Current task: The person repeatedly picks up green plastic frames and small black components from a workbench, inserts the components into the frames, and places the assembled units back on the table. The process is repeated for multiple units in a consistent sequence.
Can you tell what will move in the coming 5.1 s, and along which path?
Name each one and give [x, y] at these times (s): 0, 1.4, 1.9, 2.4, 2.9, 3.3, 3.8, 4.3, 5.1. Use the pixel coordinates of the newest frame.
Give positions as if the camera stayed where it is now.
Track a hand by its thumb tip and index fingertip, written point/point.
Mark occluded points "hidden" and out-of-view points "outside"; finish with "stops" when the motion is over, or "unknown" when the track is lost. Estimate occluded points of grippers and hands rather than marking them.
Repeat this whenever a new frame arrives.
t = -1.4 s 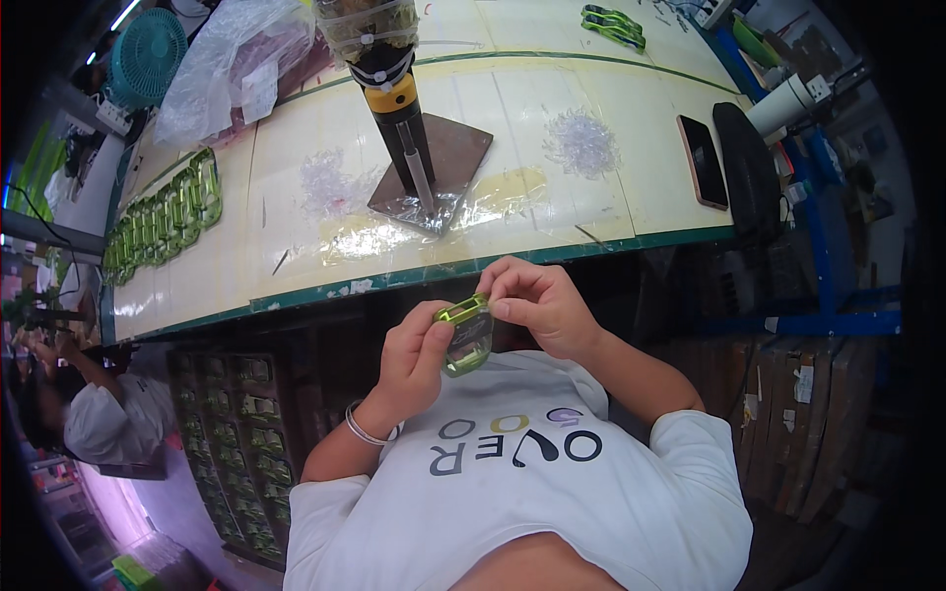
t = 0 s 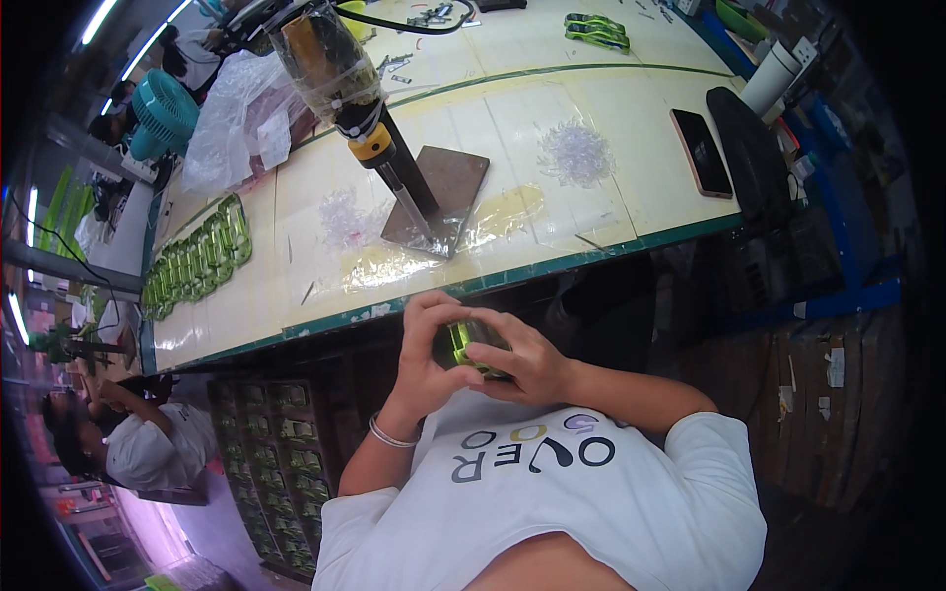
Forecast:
green toy car shell: [475, 349] [476, 281] [477, 287] [476, 279] [483, 272] [482, 274] [589, 235] [611, 66] [610, 61]
green toy car shell: [236, 229] [236, 229] [236, 229] [236, 229] [236, 229] [236, 229] [236, 229] [236, 229] [409, 340]
left hand: [486, 373]/[458, 306] [459, 306]/[443, 244] [462, 311]/[444, 251] [471, 333]/[415, 260] [483, 353]/[420, 259] [484, 361]/[419, 262] [461, 353]/[442, 309] [309, 261]/[286, 249] [345, 337]/[351, 332]
right hand: [477, 382]/[467, 343] [492, 235]/[441, 254] [491, 241]/[441, 257] [472, 236]/[435, 263] [481, 227]/[450, 243] [479, 227]/[450, 244] [606, 196]/[565, 202] [613, 76]/[617, 53] [422, 374]/[392, 306]

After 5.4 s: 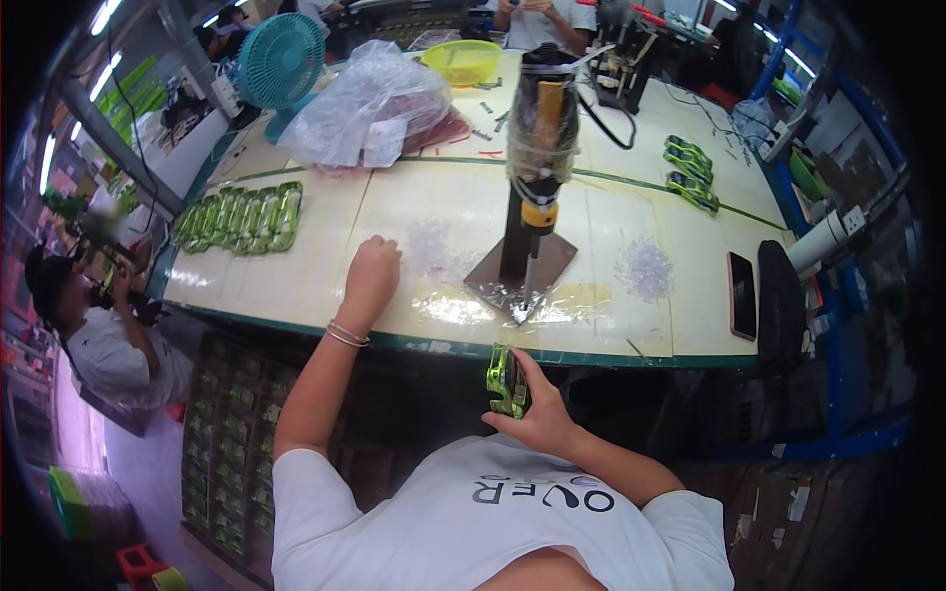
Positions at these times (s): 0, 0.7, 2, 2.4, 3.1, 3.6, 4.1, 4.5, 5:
green toy car shell: [506, 383] [534, 399] [528, 379] [527, 380] [501, 402] [497, 403] [500, 403] [494, 403] [489, 406]
left hand: [395, 256]/[393, 256] [382, 264]/[384, 255] [509, 403]/[512, 376] [511, 403]/[521, 375] [489, 375]/[505, 371] [486, 375]/[502, 376] [483, 376]/[500, 376] [475, 379]/[492, 378] [470, 380]/[487, 380]
right hand: [489, 418]/[510, 350] [531, 417]/[534, 361] [537, 415]/[545, 346] [539, 415]/[551, 347] [590, 360]/[600, 328] [663, 269]/[665, 269] [671, 274]/[672, 272] [673, 273]/[673, 273] [670, 279]/[672, 281]

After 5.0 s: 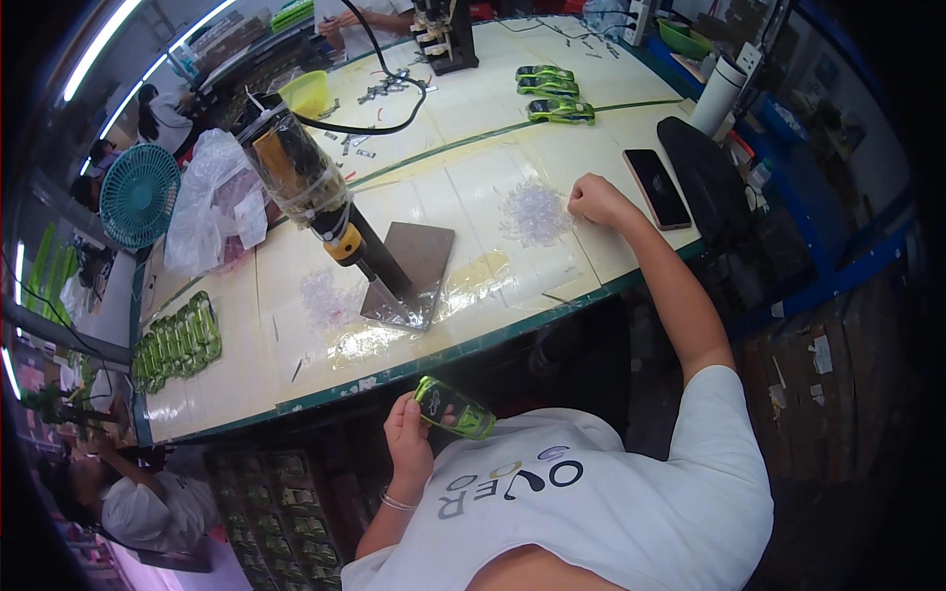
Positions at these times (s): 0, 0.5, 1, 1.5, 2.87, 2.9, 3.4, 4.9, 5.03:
green toy car shell: [454, 409] [458, 405] [462, 407] [458, 412] [493, 399] [493, 400] [491, 403] [452, 354] [450, 355]
left hand: [410, 400]/[428, 392] [414, 397]/[431, 389] [420, 397]/[435, 388] [418, 403]/[433, 394] [475, 397]/[488, 384] [476, 397]/[489, 384] [481, 401]/[488, 385] [433, 383]/[415, 316] [427, 381]/[416, 316]
right hand: [575, 207]/[579, 208] [588, 199]/[586, 194] [602, 218]/[598, 218] [601, 217]/[597, 216] [518, 380]/[518, 376] [518, 380]/[518, 376] [513, 389]/[493, 351] [456, 316]/[426, 317] [456, 312]/[425, 316]

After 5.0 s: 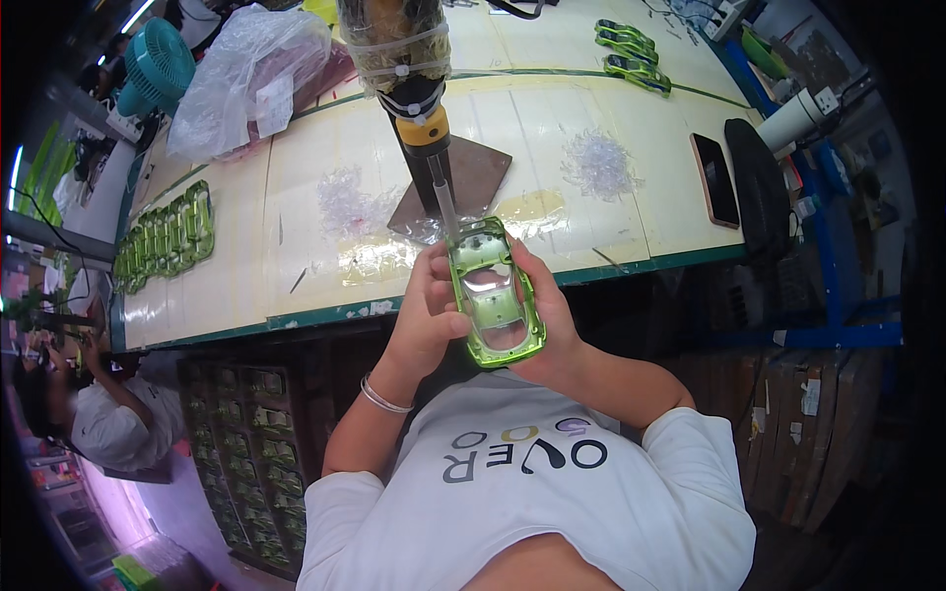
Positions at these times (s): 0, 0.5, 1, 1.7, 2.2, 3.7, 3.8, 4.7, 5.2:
green toy car shell: [494, 293] [500, 289] [509, 282] [510, 272] [516, 271] [636, 81] [632, 72] [639, 74] [639, 74]
green toy car shell: [198, 220] [198, 220] [198, 220] [198, 220] [198, 220] [198, 220] [198, 220] [218, 256] [432, 393]
left hand: [472, 320]/[455, 240] [477, 313]/[458, 241] [485, 332]/[452, 239] [484, 391]/[431, 256] unknown
right hand: [511, 245]/[472, 242] [532, 242]/[479, 245] [527, 238]/[483, 242] [522, 224]/[472, 252] [524, 222]/[475, 246] [645, 99]/[645, 91] [640, 97]/[640, 79] [670, 128]/[670, 115] [446, 408]/[420, 361]

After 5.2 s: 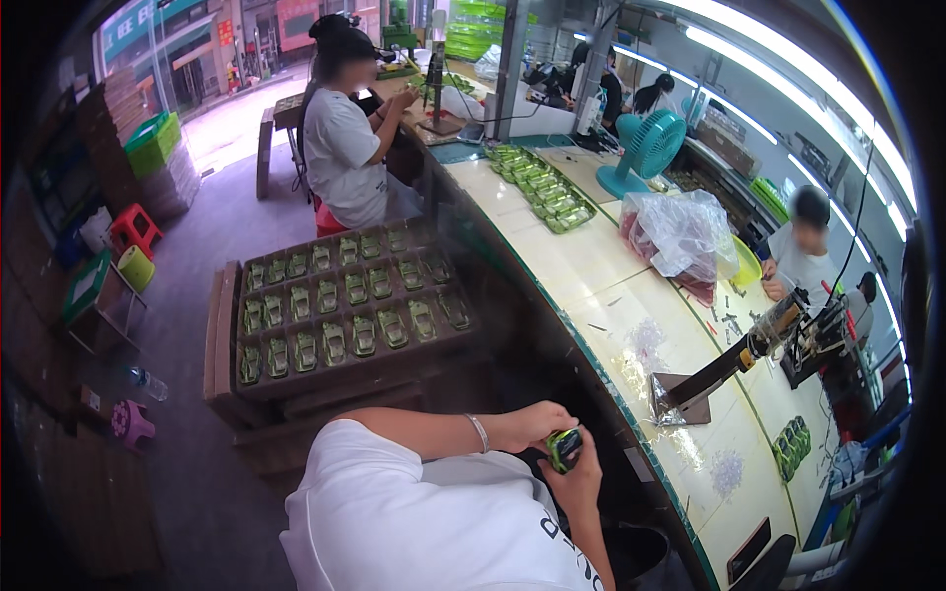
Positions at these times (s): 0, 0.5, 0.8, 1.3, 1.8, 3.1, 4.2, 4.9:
green toy car shell: [563, 448] [573, 483] [587, 501] [623, 531] [601, 532] [580, 503] [602, 497] [651, 492]
left hand: [575, 420]/[571, 432] [556, 418]/[551, 434] [575, 399]/[568, 409] [625, 335]/[632, 331] [649, 321]/[651, 319] [586, 307]/[585, 305] [590, 350]/[593, 344] [611, 490]/[631, 479]
right hand: [543, 464]/[580, 430] [593, 480]/[578, 457] [592, 508]/[592, 471] [627, 540]/[624, 500] [604, 546]/[606, 503] [570, 518]/[570, 484] [580, 503]/[595, 470] [605, 516]/[655, 483]

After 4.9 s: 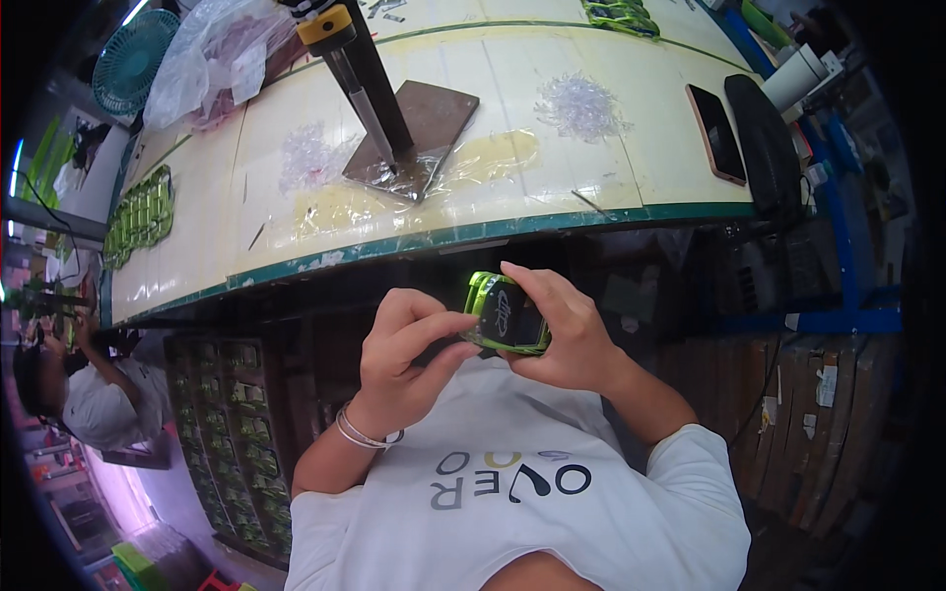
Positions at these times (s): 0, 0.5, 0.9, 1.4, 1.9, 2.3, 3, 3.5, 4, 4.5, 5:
green toy car shell: [506, 313] [504, 314] [502, 306] [488, 335] [489, 334] [489, 339] [479, 351] [484, 347] [498, 322] [501, 333] [492, 333]
left hand: [471, 350]/[467, 321] [468, 348]/[475, 322] [477, 343]/[480, 306] [440, 309]/[467, 305] [454, 313]/[477, 311] [455, 320]/[477, 317] [443, 333]/[466, 329] [451, 328]/[473, 325] [473, 315]/[493, 307] [486, 328]/[503, 317] [478, 323]/[495, 313]
right hand: [517, 349]/[507, 267] [520, 340]/[508, 269] [505, 344]/[504, 263] [576, 215]/[577, 186] [635, 129]/[636, 129] [639, 124]/[641, 127] [647, 131]/[651, 133] [644, 140]/[648, 144] [564, 273]/[568, 267] [537, 307]/[538, 303] [520, 308]/[506, 253]

